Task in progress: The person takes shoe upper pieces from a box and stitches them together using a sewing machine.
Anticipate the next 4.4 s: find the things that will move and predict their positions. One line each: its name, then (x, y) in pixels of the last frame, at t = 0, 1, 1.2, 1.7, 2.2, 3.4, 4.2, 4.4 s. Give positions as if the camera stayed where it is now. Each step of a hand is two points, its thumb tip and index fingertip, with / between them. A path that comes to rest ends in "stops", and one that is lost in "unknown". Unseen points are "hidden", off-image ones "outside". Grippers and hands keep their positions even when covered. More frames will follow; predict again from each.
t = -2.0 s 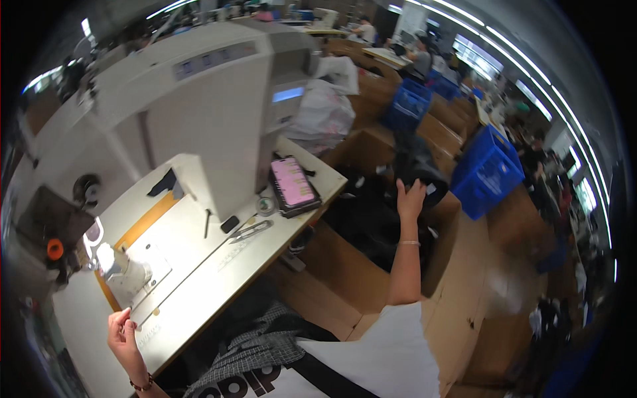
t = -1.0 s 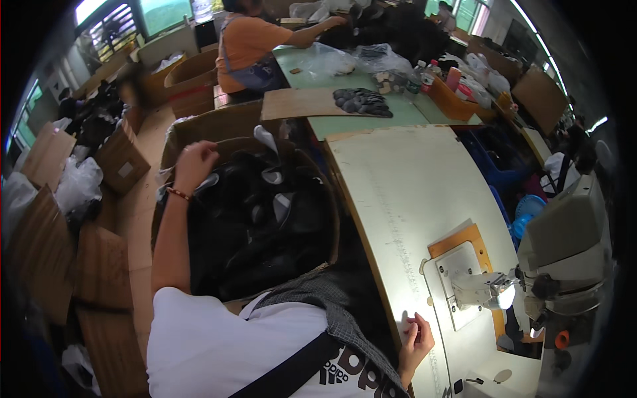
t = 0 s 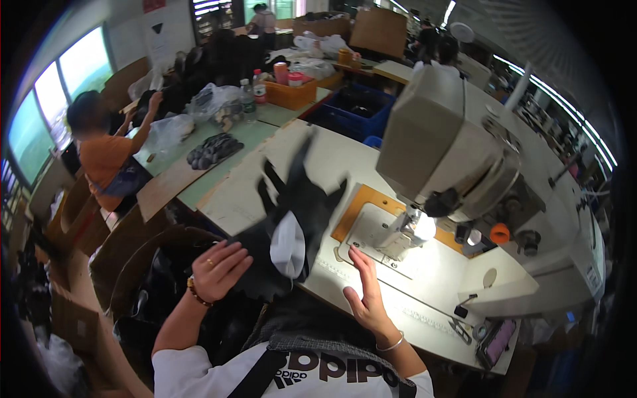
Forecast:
black boot upper: (281, 237) (305, 204) (308, 201) (378, 208) (382, 230) (356, 223) (372, 222) (372, 219)
left hand: (241, 268)/(246, 260) (305, 277)/(299, 235) (284, 236)/(300, 204) (358, 191)/(378, 180) (371, 225)/(395, 212) (371, 263)/(389, 249) (361, 252)/(384, 243) (358, 242)/(385, 235)
right hand: (343, 288)/(351, 254) (319, 227)/(321, 228) (327, 254)/(328, 250) (443, 212)/(442, 215) (420, 210)/(421, 210) (416, 242)/(415, 235) (433, 239)/(431, 227) (429, 239)/(427, 225)

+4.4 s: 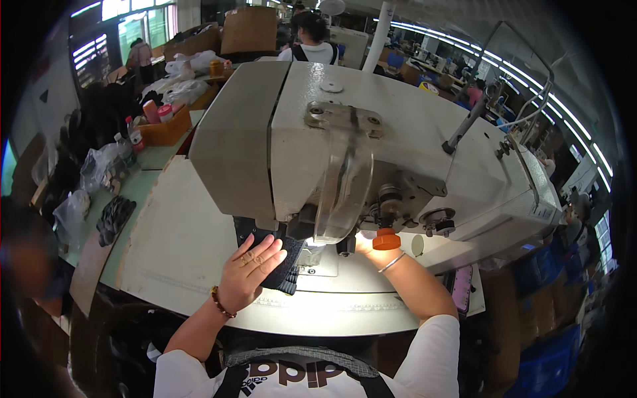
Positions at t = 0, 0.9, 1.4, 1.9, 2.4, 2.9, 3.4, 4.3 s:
black boot upper: (267, 239) (258, 244) (263, 242) (267, 238) (272, 243) (258, 232) (220, 240) (217, 258)
left hand: (261, 268)/(282, 253) (271, 276)/(285, 256) (276, 277)/(280, 274) (277, 265)/(284, 261) (273, 254)/(276, 252) (281, 246)/(282, 240) (288, 256)/(284, 245) (296, 262)/(291, 238)
right hand: (337, 230)/(330, 218) (308, 277)/(304, 271) (296, 281)/(294, 276) (304, 273)/(296, 267) (308, 266)/(302, 258) (290, 279)/(283, 256) (270, 292)/(265, 279) (284, 284)/(282, 280)

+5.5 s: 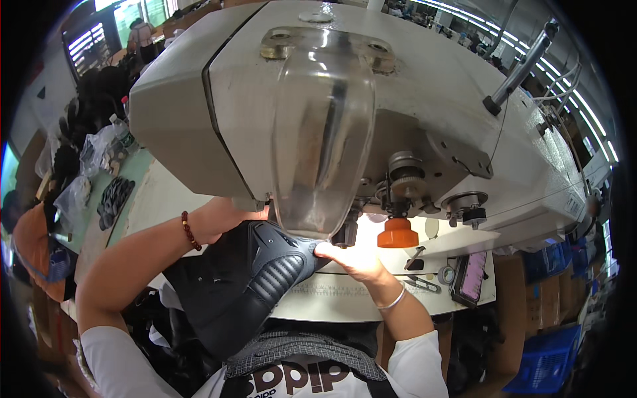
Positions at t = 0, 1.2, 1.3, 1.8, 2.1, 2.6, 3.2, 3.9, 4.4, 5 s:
black boot upper: (239, 284) (232, 238) (236, 235) (251, 255) (242, 239) (233, 233) (247, 251) (246, 249) (246, 245) (246, 244)
left hand: (267, 216)/(267, 209) (213, 249)/(260, 189) (213, 270)/(262, 205) (226, 272)/(252, 208) (225, 272)/(234, 214) (233, 255)/(246, 215) (254, 269)/(262, 247) (251, 267)/(262, 247) (249, 260)/(261, 236) (249, 255)/(261, 225)
right hand: (316, 252)/(311, 224) (271, 256)/(269, 242) (269, 255)/(268, 242) (279, 263)/(296, 261) (292, 268)/(301, 266) (276, 260)/(298, 275) (306, 270)/(302, 263) (303, 274)/(304, 274) (301, 269)/(299, 274) (302, 258)/(301, 254)

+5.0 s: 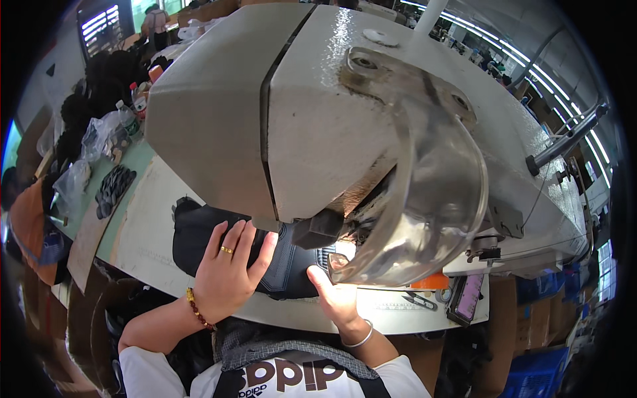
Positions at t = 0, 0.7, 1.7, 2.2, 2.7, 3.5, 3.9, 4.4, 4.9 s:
left hand: (255, 264)/(271, 235) (254, 259)/(271, 230) (243, 247)/(264, 225) (243, 246)/(265, 226) (246, 249)/(269, 224) (246, 258)/(266, 224) (248, 264)/(267, 218) (259, 250)/(270, 213) (256, 232)/(278, 198)
right hand: (309, 270)/(307, 267) (310, 274)/(311, 260) (298, 273)/(293, 260) (293, 267)/(292, 270) (292, 276)/(289, 264) (289, 285)/(293, 278) (299, 281)/(296, 272) (297, 271)/(306, 267) (302, 263)/(293, 257)

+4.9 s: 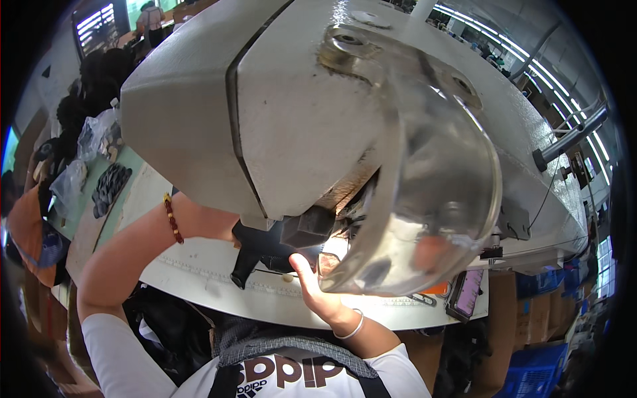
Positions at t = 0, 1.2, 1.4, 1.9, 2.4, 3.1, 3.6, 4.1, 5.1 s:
black boot upper: (255, 239) (260, 230) (260, 231) (258, 233) (241, 229) (246, 228) (218, 225) stops
left hand: (251, 228)/(273, 193) (250, 200)/(279, 172) (245, 200)/(276, 171) (242, 202)/(275, 174) (236, 208)/(268, 177) (226, 238)/(246, 204) (288, 252)/(286, 241) (281, 244)/(283, 233) (284, 231)/(284, 219)
right hand: (299, 259)/(289, 253) (321, 244)/(326, 239) (321, 242)/(326, 253) (326, 237)/(330, 236) (280, 269)/(279, 247) (259, 271)/(266, 273) (271, 280)/(269, 282) (267, 279)/(268, 270) (280, 263)/(279, 257)

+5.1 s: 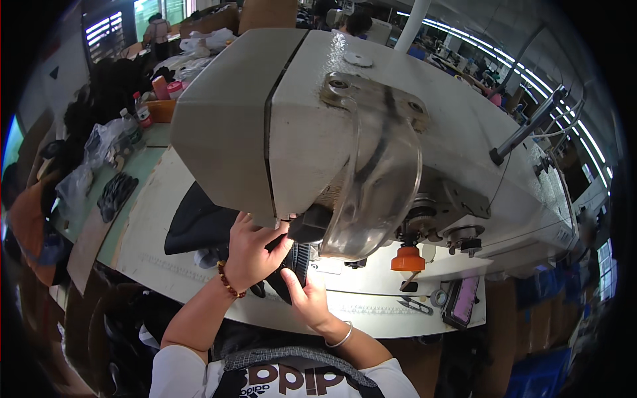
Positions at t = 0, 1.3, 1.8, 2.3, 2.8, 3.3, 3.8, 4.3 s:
black boot upper: (221, 231) (267, 294) (274, 296) (271, 295) (269, 292) (265, 290) (255, 280) (246, 257)
left hand: (286, 240)/(286, 228) (292, 231)/(287, 206) (290, 227)/(295, 216) (278, 214)/(288, 206) (277, 206)/(293, 180) (280, 205)/(292, 188) (289, 190)/(299, 178) (283, 253)/(291, 215)
right hand: (282, 271)/(281, 265) (338, 258)/(334, 243) (346, 245)/(335, 232) (349, 247)/(343, 239) (343, 247)/(342, 234) (337, 245)/(333, 237) (341, 248)/(339, 236) (308, 294)/(314, 264)

